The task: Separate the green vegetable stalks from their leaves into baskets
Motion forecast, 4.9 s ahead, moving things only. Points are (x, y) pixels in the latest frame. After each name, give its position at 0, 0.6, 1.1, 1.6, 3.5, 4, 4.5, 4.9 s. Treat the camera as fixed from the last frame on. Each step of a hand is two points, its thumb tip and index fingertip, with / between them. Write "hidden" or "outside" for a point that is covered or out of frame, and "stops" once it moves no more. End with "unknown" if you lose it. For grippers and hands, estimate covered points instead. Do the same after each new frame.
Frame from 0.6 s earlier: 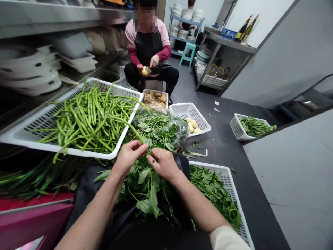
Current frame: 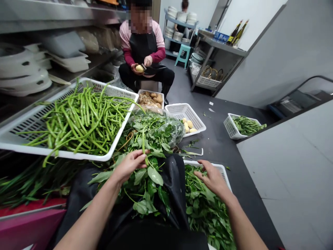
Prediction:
leafy green vegetable stalk: (144, 148) (147, 155) (144, 161) (72, 121) hidden hidden hidden hidden
leafy green vegetable stalk: hidden hidden hidden hidden hidden (145, 142) (143, 132) (141, 126)
left hand: (151, 155)/(152, 153) (145, 169)/(148, 167) (138, 171)/(136, 177) (80, 129)/(76, 125) unknown
right hand: (194, 170)/(194, 167) (166, 147)/(165, 152) (151, 157)/(151, 157) (156, 143)/(161, 135) (171, 155)/(168, 157) (146, 162)/(141, 165) (177, 140)/(175, 147) (159, 145)/(160, 154)

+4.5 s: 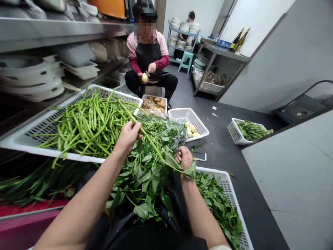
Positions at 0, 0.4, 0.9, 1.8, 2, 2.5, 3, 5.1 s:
leafy green vegetable stalk: (147, 136) (145, 130) (147, 143) (164, 156) (173, 166) (168, 162) (149, 153) hidden
left hand: (143, 123)/(140, 127) (147, 127)/(145, 130) (153, 137)/(149, 143) unknown
right hand: (180, 144)/(178, 151) (162, 149)/(163, 158) (205, 169)/(207, 170) (176, 168)/(181, 177) (175, 164)/(176, 173) (167, 163)/(166, 171) (152, 186)/(154, 189) unknown

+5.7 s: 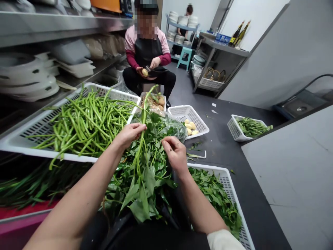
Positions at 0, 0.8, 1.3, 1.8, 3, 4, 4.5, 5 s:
leafy green vegetable stalk: (141, 142) (135, 126) (142, 130) (146, 134) (153, 158) (148, 161) (135, 160) (128, 162)
sprig of green leaves: hidden (172, 167) (164, 164) (202, 168) hidden hidden hidden hidden
left hand: (150, 126)/(147, 131) (146, 128)/(142, 133) (153, 137)/(149, 143) (159, 145)/(158, 151) (132, 152)/(133, 154) (144, 181)/(144, 191) (128, 176)/(128, 189) (118, 180)/(119, 192)
right hand: (158, 144)/(156, 145) (169, 144)/(169, 152) (152, 148)/(156, 154) (210, 148)/(210, 156) (158, 166)/(161, 178) (152, 146)/(143, 145) (157, 135)/(148, 139) unknown

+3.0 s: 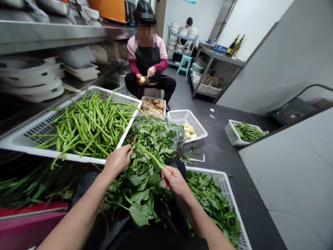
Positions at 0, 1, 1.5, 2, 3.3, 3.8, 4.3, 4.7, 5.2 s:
leafy green vegetable stalk: (154, 158) (148, 162) (136, 159) (129, 161) (78, 125) hidden hidden hidden hidden
leafy green vegetable stalk: hidden hidden hidden hidden hidden (148, 158) (149, 157) (148, 160) (150, 165)
left hand: (134, 151)/(135, 154) (146, 180)/(145, 189) (130, 174)/(129, 187) (121, 178)/(121, 189) unknown
right hand: (159, 165)/(161, 177) (153, 147)/(144, 145) (157, 137)/(148, 140) unknown

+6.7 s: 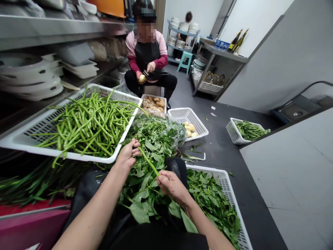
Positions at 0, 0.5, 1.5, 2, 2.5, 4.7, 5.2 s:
leafy green vegetable stalk: (150, 163) (166, 164) (128, 145) (91, 120) hidden hidden hidden
leafy green vegetable stalk: hidden hidden hidden hidden (148, 157) (124, 131) (128, 131)
left hand: (136, 136)/(134, 140) (154, 168)/(152, 157) (132, 134)/(129, 138) (102, 122)/(99, 119) (126, 141)/(128, 141) (135, 131)/(136, 139) (135, 131)/(133, 140)
right hand: (157, 178)/(163, 185) (164, 170)/(166, 178) (151, 207)/(158, 217) (138, 149)/(140, 150) (149, 150)/(148, 148) unknown

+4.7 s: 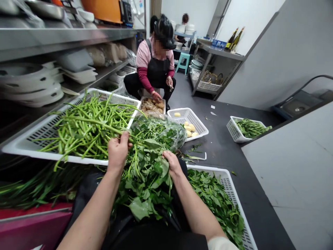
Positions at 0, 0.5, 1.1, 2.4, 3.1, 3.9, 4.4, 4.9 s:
leafy green vegetable stalk: (121, 133) (125, 133) (135, 145) (133, 167) (130, 165) (139, 172) (81, 133) hidden
sprig of green leaves: hidden (163, 174) (209, 204) hidden hidden hidden hidden hidden
left hand: (131, 133)/(133, 141) (132, 132)/(130, 142) (139, 141)/(139, 146) (141, 176)/(136, 190) (130, 184)/(128, 196) (134, 190)/(126, 208) (84, 138)/(83, 150) (123, 152)/(124, 157)

